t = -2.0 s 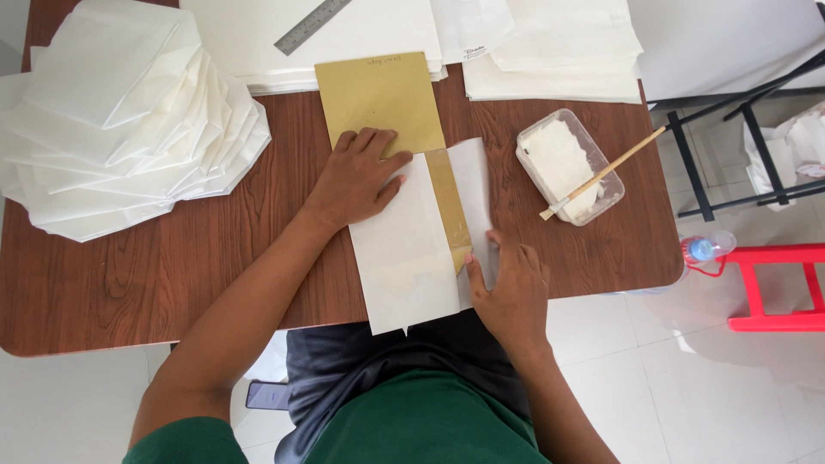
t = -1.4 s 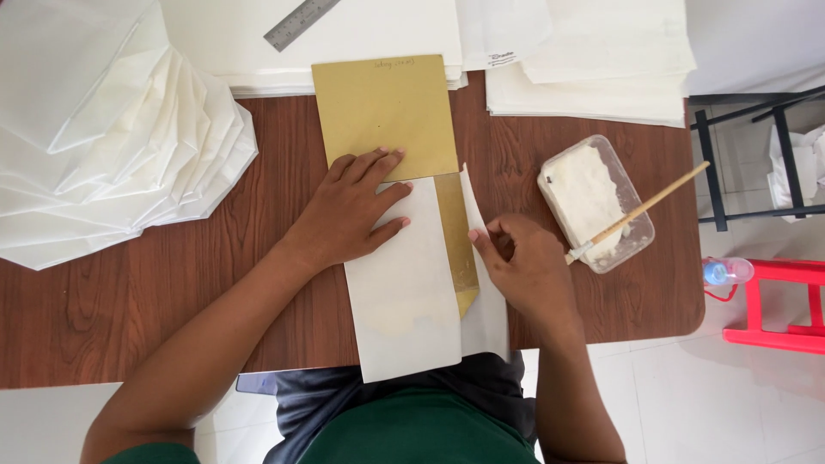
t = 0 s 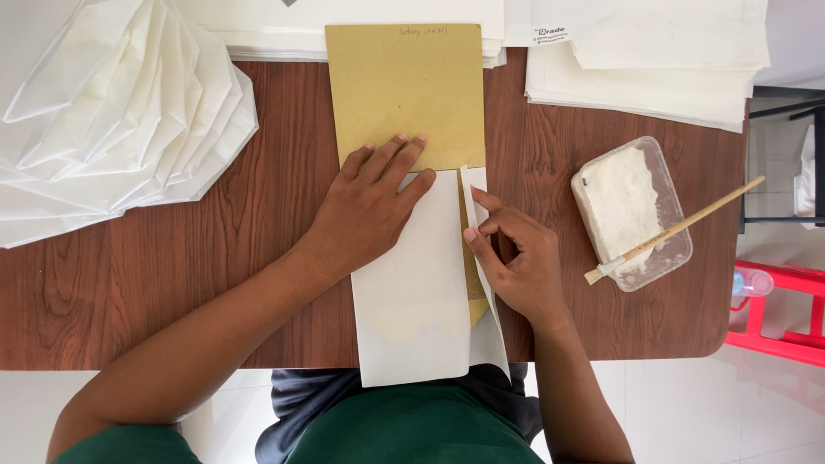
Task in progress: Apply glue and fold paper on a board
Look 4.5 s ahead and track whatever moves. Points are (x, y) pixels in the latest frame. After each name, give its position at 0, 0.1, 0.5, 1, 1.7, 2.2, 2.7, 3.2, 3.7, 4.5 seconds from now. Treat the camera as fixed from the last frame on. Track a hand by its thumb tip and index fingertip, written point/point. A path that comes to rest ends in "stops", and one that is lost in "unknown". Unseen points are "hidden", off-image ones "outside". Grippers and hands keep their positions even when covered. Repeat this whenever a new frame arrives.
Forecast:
left hand: (414, 197)/(431, 173) (406, 192)/(428, 173) (443, 291)/(443, 196) (444, 290)/(428, 180) (444, 292)/(429, 178) (442, 290)/(430, 178) (443, 291)/(432, 177) (436, 272)/(430, 178) (433, 273)/(437, 184) (417, 191)/(440, 178)
right hand: (471, 228)/(483, 247) (471, 227)/(486, 246) (470, 228)/(484, 244) (461, 226)/(472, 245) (464, 224)/(477, 244) (457, 223)/(467, 240) (460, 227)/(469, 243) (490, 217)/(463, 208) (474, 281)/(470, 248) (467, 343)/(466, 352)

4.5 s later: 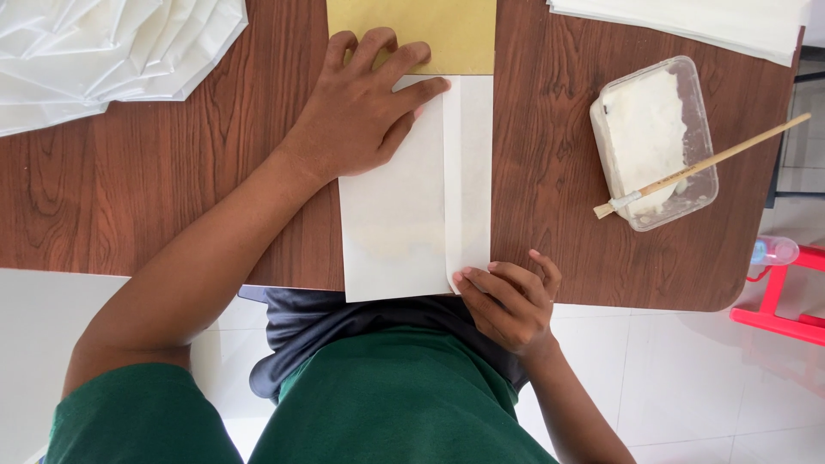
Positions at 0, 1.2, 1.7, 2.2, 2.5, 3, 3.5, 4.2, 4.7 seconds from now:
white paper sheet: (416, 188) (413, 195) (414, 211) (410, 203) (406, 213) (397, 204) (397, 198) (399, 199) (397, 191)
left hand: (414, 99)/(440, 84) (415, 113)/(438, 88) (391, 101)/(447, 72) (380, 307)/(388, 266) (369, 301)/(370, 279) (349, 292)/(380, 274) (351, 291)/(374, 259) (330, 250)/(374, 213) (367, 225)/(380, 203)
right hand: (460, 272)/(457, 280) (425, 281)/(440, 178) (482, 400)/(461, 310) (496, 260)/(486, 245) (496, 262)/(484, 249) (493, 251)/(483, 241) (497, 250)/(486, 239) (472, 248)/(467, 234) (448, 225)/(452, 224)

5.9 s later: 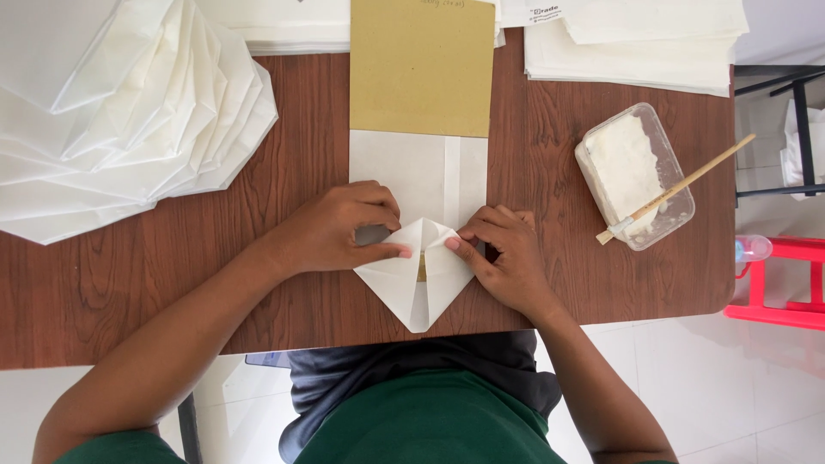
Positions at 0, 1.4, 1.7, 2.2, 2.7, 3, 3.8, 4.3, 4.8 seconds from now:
left hand: (407, 250)/(394, 239) (408, 204)/(414, 193) (400, 208)/(406, 201) (400, 208)/(410, 198) (401, 209)/(415, 196) (399, 231)/(416, 196) (395, 238)/(413, 196) (397, 239)/(414, 195) (392, 236)/(405, 196)
right hand: (447, 237)/(454, 248) (432, 204)/(433, 200) (433, 203)/(427, 197) (433, 202)/(428, 193) (444, 251)/(434, 222) (445, 257)/(430, 215) (448, 258)/(433, 215) (415, 333)/(404, 271) (447, 349)/(427, 323)

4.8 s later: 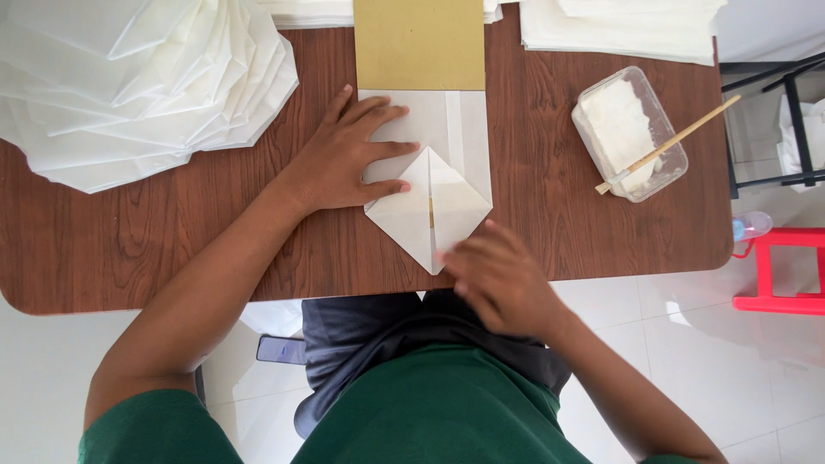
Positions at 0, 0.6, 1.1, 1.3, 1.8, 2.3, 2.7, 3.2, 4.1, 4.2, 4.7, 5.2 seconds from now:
left hand: (404, 186)/(415, 150) (397, 181)/(390, 184) (391, 179)/(390, 178) (391, 179)/(392, 178) (392, 178)/(399, 178) (408, 192)/(404, 184) (414, 188)/(415, 187) (397, 187)/(393, 185) (402, 192)/(398, 193) (401, 194)/(399, 194) (393, 194)/(397, 193) (392, 203)/(392, 202)
right hand: (459, 285)/(440, 260) (444, 176)/(459, 170) (451, 178)/(457, 177) (452, 174)/(450, 172) (458, 176)/(448, 174) (461, 186)/(448, 187) (449, 185)/(443, 175) (449, 186)/(452, 187) (443, 190)/(449, 196) (444, 185)/(445, 191) (448, 193)/(440, 183) (466, 201)/(433, 198)

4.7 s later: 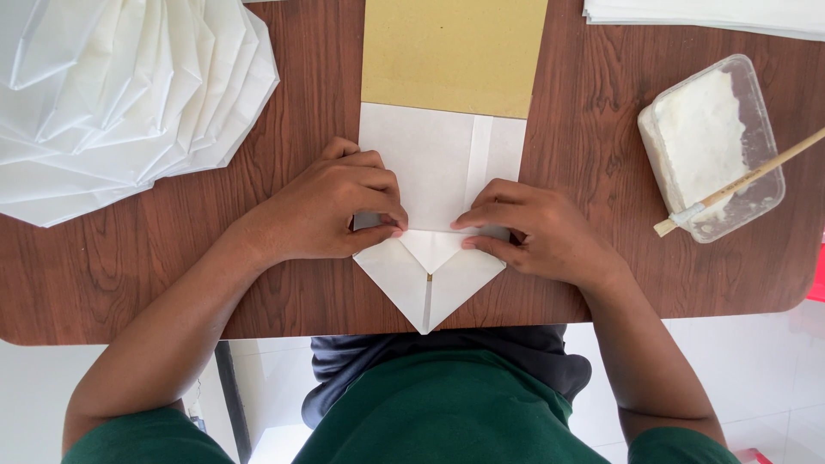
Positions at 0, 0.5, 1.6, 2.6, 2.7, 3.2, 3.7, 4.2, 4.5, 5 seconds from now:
white paper sheet: (437, 210) (438, 210) (434, 219) (432, 232) (433, 230) (433, 222) (439, 233) (452, 239) (459, 247) (466, 245)
left hand: (397, 232)/(401, 232) (394, 244)/(395, 241) (396, 234)/(387, 223) (391, 234)/(397, 225) (393, 226)/(401, 217) (393, 225)/(421, 207) (388, 268)/(392, 280) (427, 333)/(430, 314) (429, 337)/(438, 324) (443, 330)/(448, 330)
right hand: (464, 234)/(454, 223) (486, 237)/(446, 234) (429, 329)/(421, 276) (455, 285)/(455, 250) (450, 285)/(456, 242) (429, 345)/(442, 304) (443, 332)/(447, 340) (474, 331)/(473, 324) (489, 329)/(486, 328) (500, 321)/(497, 320)

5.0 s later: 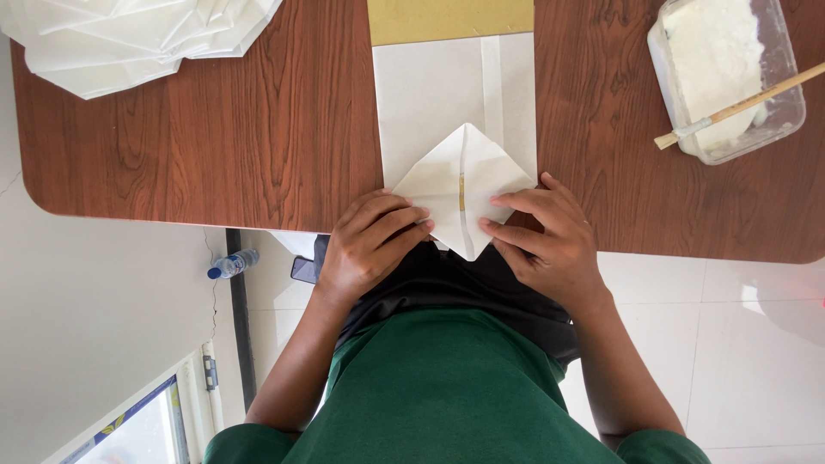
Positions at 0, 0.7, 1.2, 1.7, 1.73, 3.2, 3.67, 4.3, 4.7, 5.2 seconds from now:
white paper sheet: (458, 143) (456, 122) (455, 120) (454, 117) (454, 118) (455, 125) (456, 127) (454, 138) (454, 144) (469, 155)
left hand: (429, 225)/(434, 226) (426, 204)/(426, 204) (444, 192)/(441, 194) (445, 181)/(440, 185) (444, 181)/(439, 185) (437, 205)/(440, 191) (434, 215)/(439, 190) (432, 218)/(442, 180) (440, 241)/(445, 181) (404, 175)/(405, 151)
right hand: (488, 230)/(484, 226) (482, 206)/(488, 208) (477, 193)/(483, 198) (473, 187)/(486, 197) (472, 187)/(486, 197) (476, 201)/(494, 191) (473, 196)/(489, 178) (462, 204)/(488, 170) (451, 267)/(476, 175) outside

